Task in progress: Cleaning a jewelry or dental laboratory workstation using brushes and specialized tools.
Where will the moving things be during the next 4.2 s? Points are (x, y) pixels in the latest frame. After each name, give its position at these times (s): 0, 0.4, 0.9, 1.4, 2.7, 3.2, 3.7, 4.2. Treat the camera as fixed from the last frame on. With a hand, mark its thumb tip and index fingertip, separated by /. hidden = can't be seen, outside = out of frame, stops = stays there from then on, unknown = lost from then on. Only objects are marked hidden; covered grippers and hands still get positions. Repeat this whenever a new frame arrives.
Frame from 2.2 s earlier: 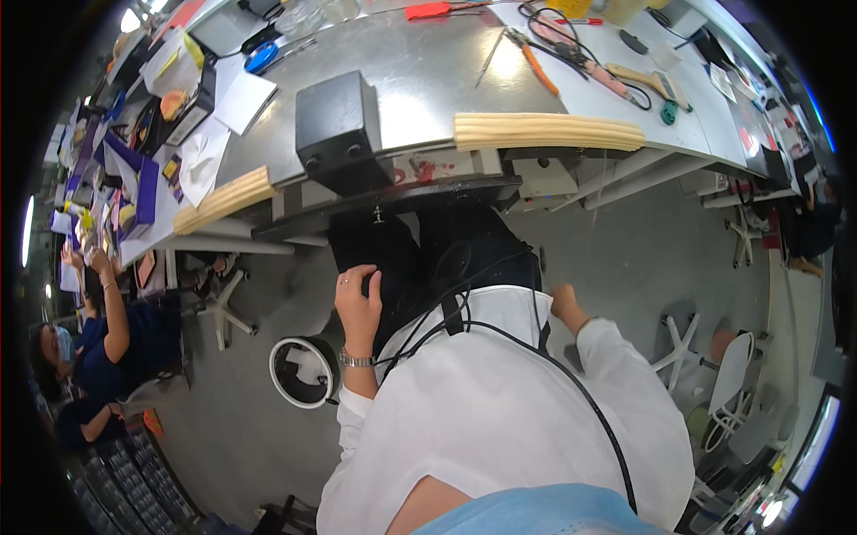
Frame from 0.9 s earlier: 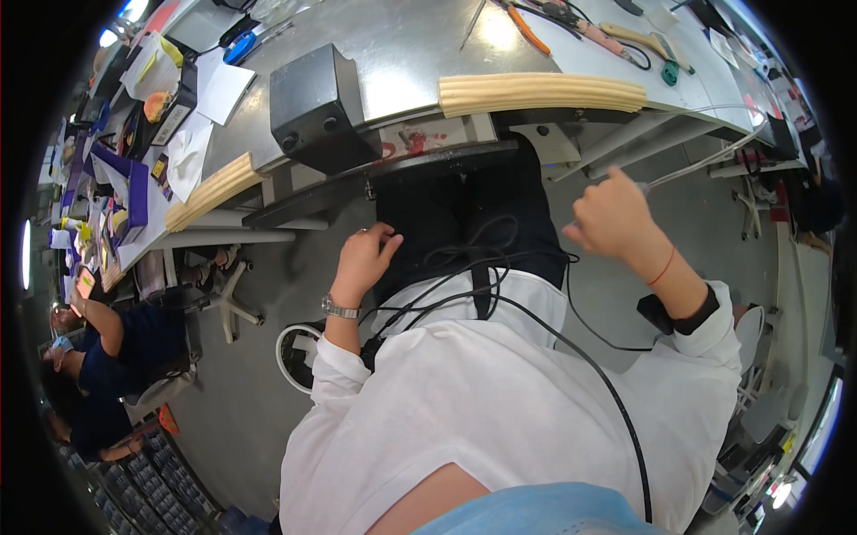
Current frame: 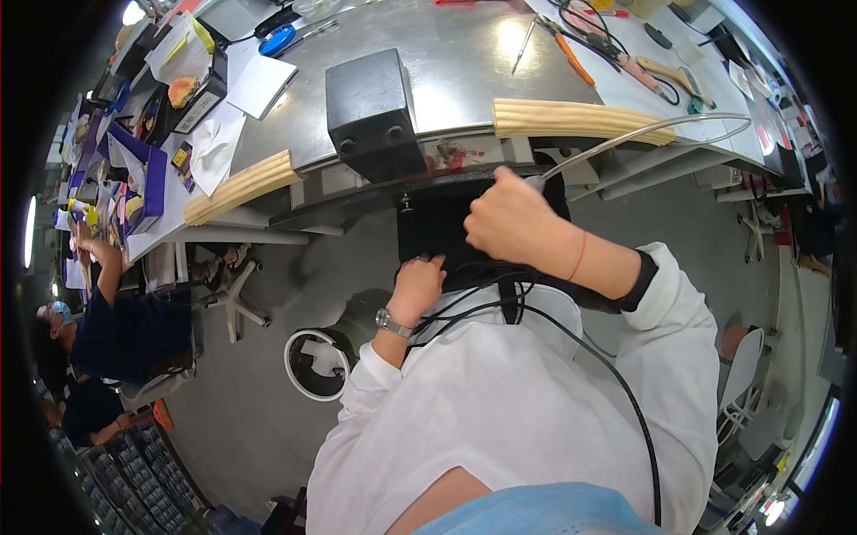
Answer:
gray corded pen-shaped tool: (532, 185) (658, 227) (667, 316) (693, 293) (637, 310) (610, 285) (649, 291) (599, 305)
left hand: (443, 274)/(441, 261) (460, 283)/(457, 267) (469, 284)/(466, 261) (464, 279)/(460, 254) (567, 307)/(563, 303) (576, 304)/(581, 295) (633, 282)/(611, 301) (599, 314)/(568, 290)
right hand: (474, 239)/(496, 233) (589, 273)/(620, 255) (668, 329)/(639, 315) (669, 277)/(647, 288) (598, 307)/(632, 304) (590, 282)/(619, 286) (647, 286)/(637, 282) (606, 330)/(607, 333)

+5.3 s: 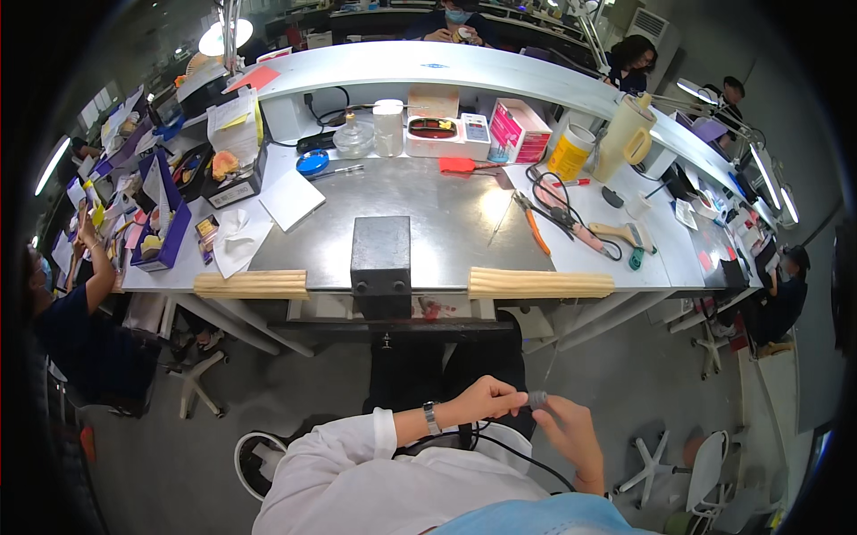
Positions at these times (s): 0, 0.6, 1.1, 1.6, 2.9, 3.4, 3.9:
gray corded pen-shaped tool: (536, 400) (444, 383) (480, 397) stops
pale yellow tumbler with handle and capped straw: (624, 138) (624, 138) (624, 138) (618, 136) (628, 209) (437, 353) (331, 354)
left hand: (525, 404)/(509, 420) (417, 385)/(413, 391) (384, 365)/(388, 361) (376, 369)/(374, 367) (441, 363)/(440, 341) (464, 417)/(454, 370) (445, 417)/(420, 361)
right hand: (536, 413)/(539, 402) (444, 388)/(457, 389) (523, 327)/(526, 330) (623, 142)/(642, 147) (680, 223)/(680, 249) (518, 386)/(506, 352) outside

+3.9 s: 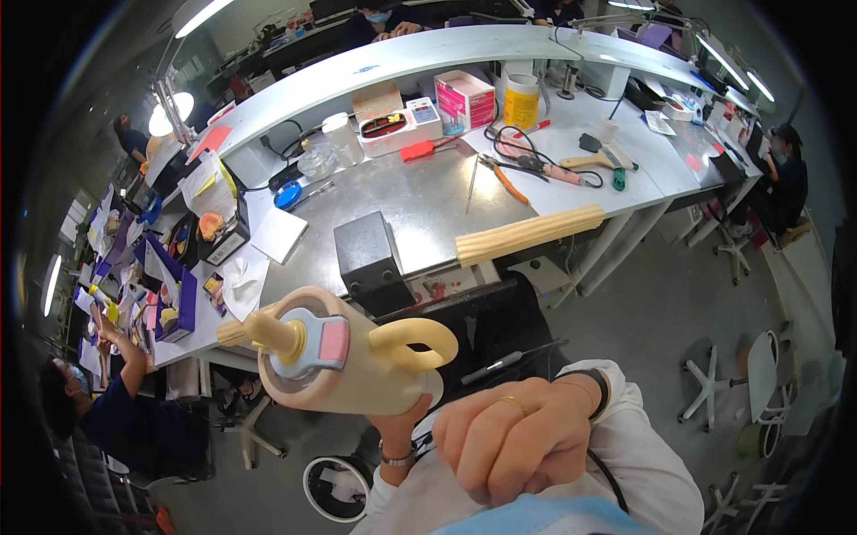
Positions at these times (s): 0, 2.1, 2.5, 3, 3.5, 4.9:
pale yellow tumbler with handle and capped straw: (345, 361) (458, 386) (459, 399) (489, 442) (487, 446) (468, 449)
left hand: (468, 391)/(428, 344) (486, 406)/(425, 360) (480, 402)/(428, 364) (478, 409)/(446, 383) (487, 423)/(456, 391) (484, 419)/(456, 394)
right hand: (515, 496)/(492, 499) (515, 391)/(495, 351) (526, 410)/(521, 352) (437, 322)/(408, 369) (613, 435)/(572, 393) (564, 505)/(466, 438)

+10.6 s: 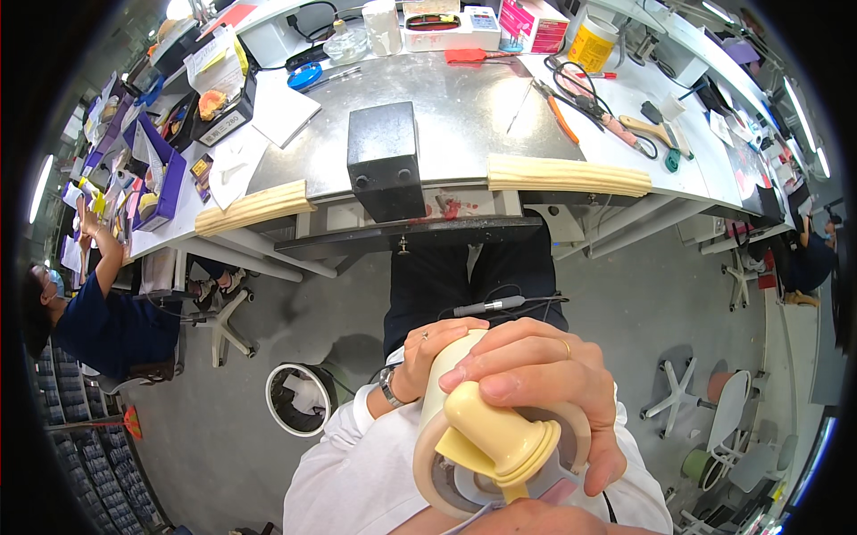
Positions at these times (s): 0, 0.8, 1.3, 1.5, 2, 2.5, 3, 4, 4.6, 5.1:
pale yellow tumbler with handle and capped straw: (487, 416) (483, 413) (482, 409) (483, 407) (504, 380) (516, 308) (518, 309) (527, 325) (523, 325) (518, 329)
left hand: (478, 364)/(469, 328) (477, 363)/(465, 324) (479, 360)/(465, 323) (480, 362)/(466, 323) (481, 358)/(470, 313) (494, 381)/(478, 287) (496, 373)/(480, 287) (496, 374)/(485, 295) stops
right hand: (611, 507)/(480, 389) (600, 502)/(472, 380) (605, 497)/(469, 374) (603, 493)/(473, 369) (623, 372)/(481, 246) (590, 200)/(524, 176) (613, 217)/(581, 185) (669, 295)/(653, 238) (596, 334)/(630, 273) (648, 333)/(653, 238)

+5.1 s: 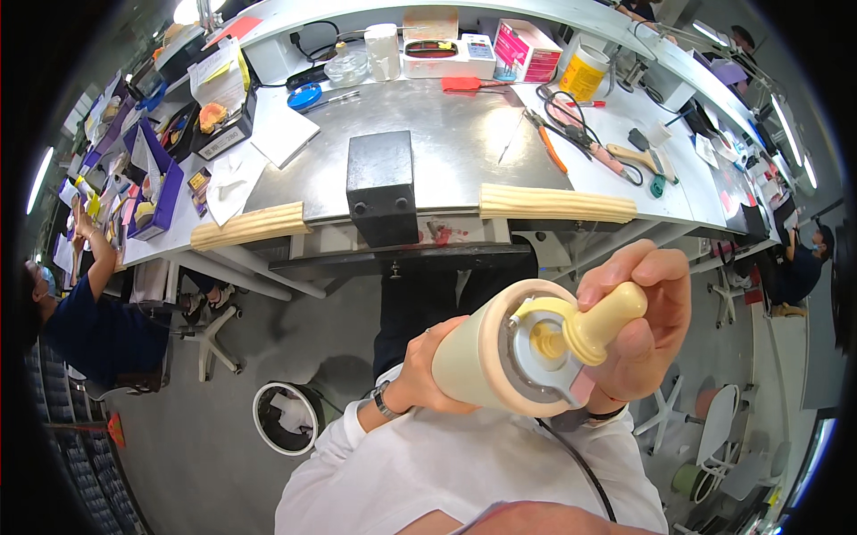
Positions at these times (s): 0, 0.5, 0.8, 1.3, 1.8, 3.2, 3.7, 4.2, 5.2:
pale yellow tumbler with handle and capped straw: (509, 352) (499, 389) (484, 416) (477, 429) stops
left hand: (481, 397)/(471, 319) (475, 405)/(461, 329) (469, 406)/(456, 344) (476, 410)/(463, 346) (475, 410)/(463, 346) (462, 412)/(461, 350) (463, 411)/(461, 351) (462, 411)/(462, 350) (474, 402)/(460, 344)
right hand: (629, 353)/(634, 268) (561, 277)/(506, 251) (586, 317)/(526, 301) (603, 345)/(535, 330) (594, 369)/(519, 363) (607, 380)/(531, 371) (607, 378)/(529, 371) unknown

